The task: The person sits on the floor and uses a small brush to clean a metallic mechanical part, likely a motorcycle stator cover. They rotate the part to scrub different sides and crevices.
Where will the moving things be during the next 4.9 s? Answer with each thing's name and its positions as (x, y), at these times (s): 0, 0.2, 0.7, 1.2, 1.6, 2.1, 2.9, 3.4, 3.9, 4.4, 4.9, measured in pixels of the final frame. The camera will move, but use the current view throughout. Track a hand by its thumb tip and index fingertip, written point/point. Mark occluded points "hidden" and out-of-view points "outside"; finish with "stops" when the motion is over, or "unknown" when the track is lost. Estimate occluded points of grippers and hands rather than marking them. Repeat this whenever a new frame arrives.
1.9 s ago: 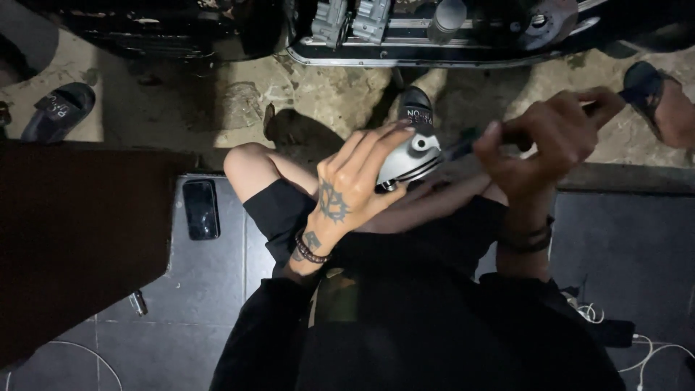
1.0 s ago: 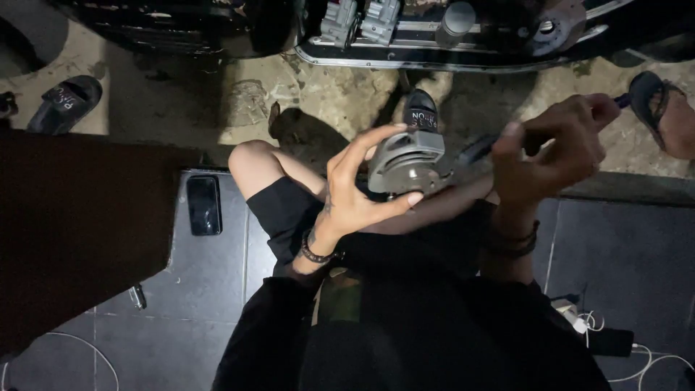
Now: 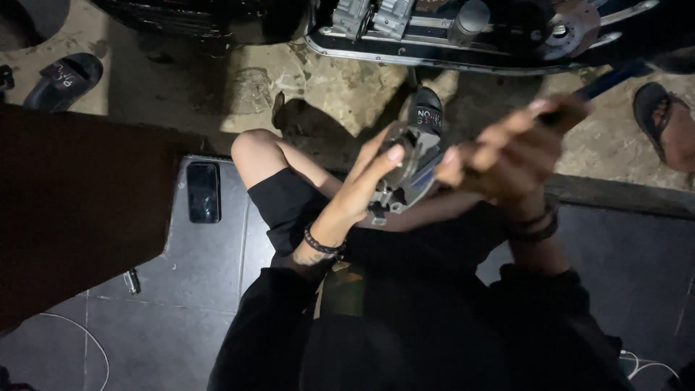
silver metal mechanical housing: (406, 174) (410, 181) (418, 189) (389, 150) (389, 165) (357, 144) (350, 169) (374, 187) (380, 194) (366, 173) (360, 170)
small blue-handled brush: (527, 122) (532, 127) (532, 122) (457, 149) (445, 151) (430, 196) (426, 200) (412, 205) (416, 229) (416, 213) (411, 205)
left hand: (401, 151)/(423, 135) (410, 161)/(426, 152) (413, 189)/(412, 137) (347, 119)/(386, 117) (362, 123)/(396, 136) (336, 184)/(339, 111) (319, 117)/(356, 125) (337, 143)/(383, 154) (342, 160)/(390, 168) (325, 142)/(368, 145) (327, 140)/(361, 141)
right hand: (460, 160)/(478, 164) (473, 149)/(483, 172) (471, 148)/(485, 153) (431, 139)/(443, 136) (427, 146)/(440, 143) (432, 206)/(433, 190) (430, 208)/(426, 197) (408, 205)/(411, 191) (409, 200)/(405, 206) (386, 197)/(398, 189) (391, 187)/(392, 187)

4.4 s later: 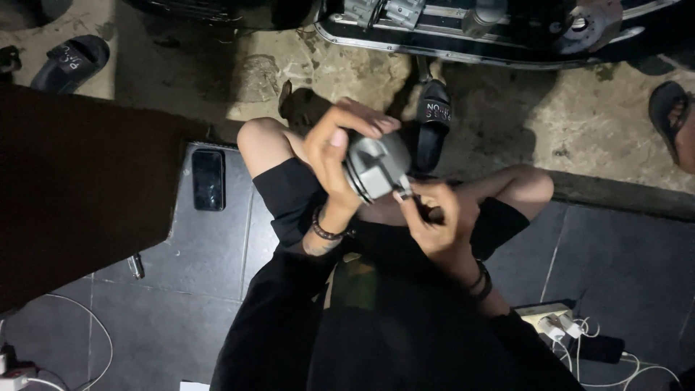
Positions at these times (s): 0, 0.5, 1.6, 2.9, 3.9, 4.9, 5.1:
silver metal mechanical housing: (378, 166) (371, 163) (332, 139) (363, 168) (317, 171) (323, 176) (338, 178)
small blue-handled brush: (426, 209) (421, 200) (429, 183) (417, 184) (408, 177) (411, 179) (415, 176)
left hand: (337, 133)/(380, 137) (339, 130)/(374, 133) (297, 102)/(322, 100) (322, 172)/(367, 144) (270, 167)/(334, 144) (277, 164)/(333, 149) (292, 161)/(345, 147)
right hand: (395, 191)/(408, 184) (401, 181)/(403, 181) (434, 191)/(443, 185) (400, 172)/(396, 163) (387, 176)/(391, 168) (391, 179)/(406, 161) (396, 173)/(410, 155)

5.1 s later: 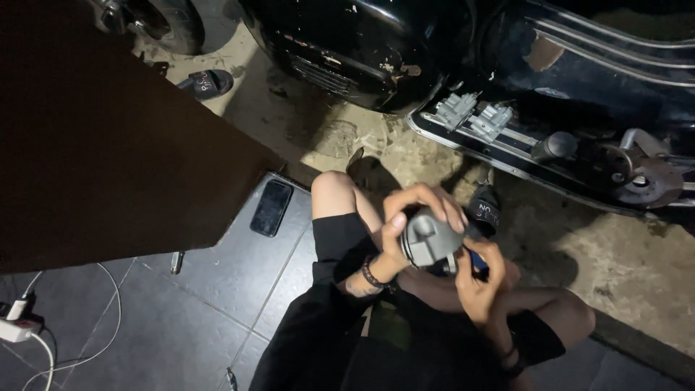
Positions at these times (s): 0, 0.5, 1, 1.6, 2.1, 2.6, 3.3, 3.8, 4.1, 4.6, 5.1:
silver metal mechanical housing: (431, 239) (429, 230) (510, 215) (589, 279) (605, 276) (576, 259) (594, 268) (594, 266) (614, 279) (614, 299) (591, 279)
small blue-handled brush: (477, 261) (475, 260) (548, 282) (642, 356) (677, 348) (652, 308) (688, 347) (679, 347) outside outside (553, 310)
left hand: (401, 213)/(441, 216) (395, 199)/(439, 206) (487, 167)/(528, 179) (556, 251)/(590, 248) (560, 277)/(623, 243) (562, 274)/(578, 218) (575, 269)/(585, 218) (594, 292)/(599, 224) (579, 305)/(622, 234) (585, 334)/(618, 251) (586, 318)/(603, 235)
right hand: (459, 252)/(477, 241) (462, 254)/(470, 252) (561, 289)/(547, 282) (589, 309)/(630, 280) (655, 333)/(635, 250) (601, 292)/(616, 235) (627, 308)/(642, 263) (614, 299)/(649, 267) (642, 309)/(668, 271) (636, 342)/(676, 292) (569, 329)/(555, 306)

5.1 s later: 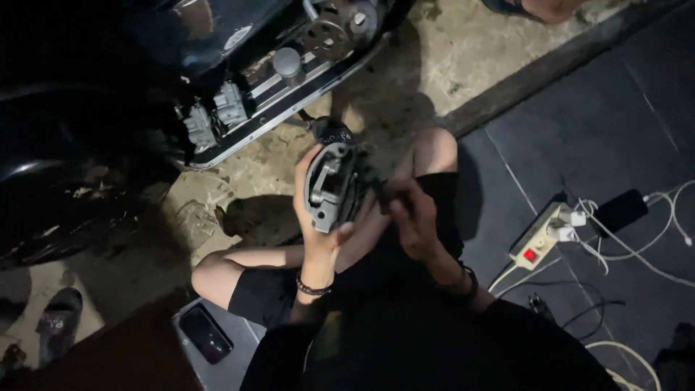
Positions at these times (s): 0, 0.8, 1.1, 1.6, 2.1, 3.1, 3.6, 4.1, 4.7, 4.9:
silver metal mechanical housing: (335, 187) (342, 209) (311, 187) (267, 190) (270, 193) (287, 186) (275, 204) (266, 212) (251, 215) (250, 219)
small blue-handled brush: (386, 195) (394, 198) (371, 206) (309, 203) (315, 228) (339, 198) (355, 171) (348, 159) (325, 210) (320, 204)
left hand: (350, 224)/(315, 142) (386, 237)/(327, 184) (318, 225)/(282, 172) (240, 236)/(261, 190) (243, 224)/(276, 184) (253, 211)/(283, 173) (258, 238)/(249, 168) (252, 259)/(252, 180) (236, 265)/(222, 188) (251, 273)/(221, 192)
right hand: (402, 198)/(388, 188) (398, 200)/(383, 192) (367, 211)/(360, 203) (306, 216)/(306, 214) (313, 233)/(315, 221) (333, 205)/(338, 202) (332, 201)/(322, 188) (320, 193)/(323, 191) (337, 211)/(333, 203) (323, 216)/(326, 204)

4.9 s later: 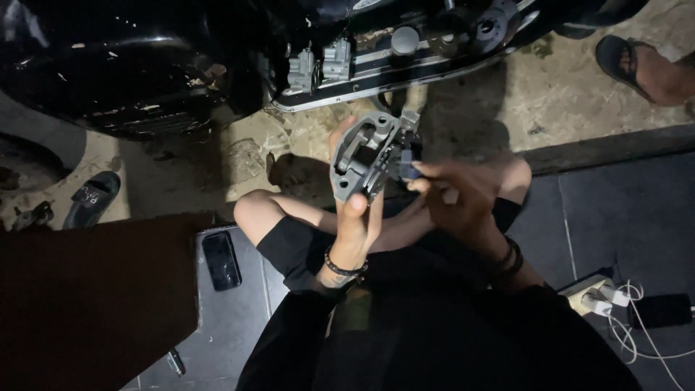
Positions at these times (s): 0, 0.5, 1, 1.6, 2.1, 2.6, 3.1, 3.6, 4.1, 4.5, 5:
silver metal mechanical housing: (369, 155) (354, 170) (345, 168) (332, 189) (340, 208) (345, 207) (366, 207) (352, 213) (324, 226) (309, 224) (310, 214)
small blue-handled brush: (413, 174) (390, 215) (381, 226) (442, 171) (444, 146) (462, 141) (485, 142) (475, 170) (426, 173) (403, 174) (404, 168)
left hand: (358, 201)/(346, 123) (358, 227)/(335, 153) (370, 226)/(333, 155) (329, 249)/(292, 145) (343, 245)/(323, 173) (347, 245)/(317, 168) (360, 249)/(340, 161) (342, 259)/(316, 167) (314, 266)/(286, 182) (297, 260)/(268, 177) (295, 252)/(275, 166)
right hand: (411, 186)/(419, 176) (390, 220)/(397, 208) (383, 229)/(389, 218) (446, 169)/(438, 161) (413, 170)/(401, 192) (404, 180)/(409, 183) (440, 173)/(421, 193) (432, 190)/(428, 203) (406, 196)/(399, 197) (402, 188)/(398, 190) (403, 184)/(404, 179)

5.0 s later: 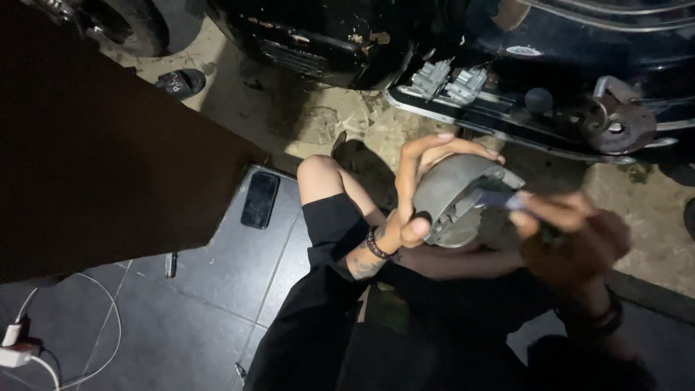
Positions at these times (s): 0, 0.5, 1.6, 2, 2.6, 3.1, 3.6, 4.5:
silver metal mechanical housing: (458, 199) (463, 197) (481, 257) (505, 263) (486, 262) (433, 271) (418, 236) (440, 235)
small blue-handled brush: (521, 206) (521, 208) hidden hidden hidden hidden (434, 296) (480, 271)
left hand: (425, 224)/(448, 142) (435, 226)/(450, 142) (371, 201)/(357, 171) (269, 214)/(249, 205) (395, 230)/(384, 206) (442, 275)/(450, 260) (414, 238)/(409, 208) (444, 242)/(443, 203)
right hand: (511, 220)/(515, 216) (509, 216)/(515, 212) (535, 264)/(526, 247) (527, 238)/(514, 238) (511, 256)/(502, 245) (452, 295)/(477, 264) (435, 305)/(438, 295) (476, 273)/(476, 274)

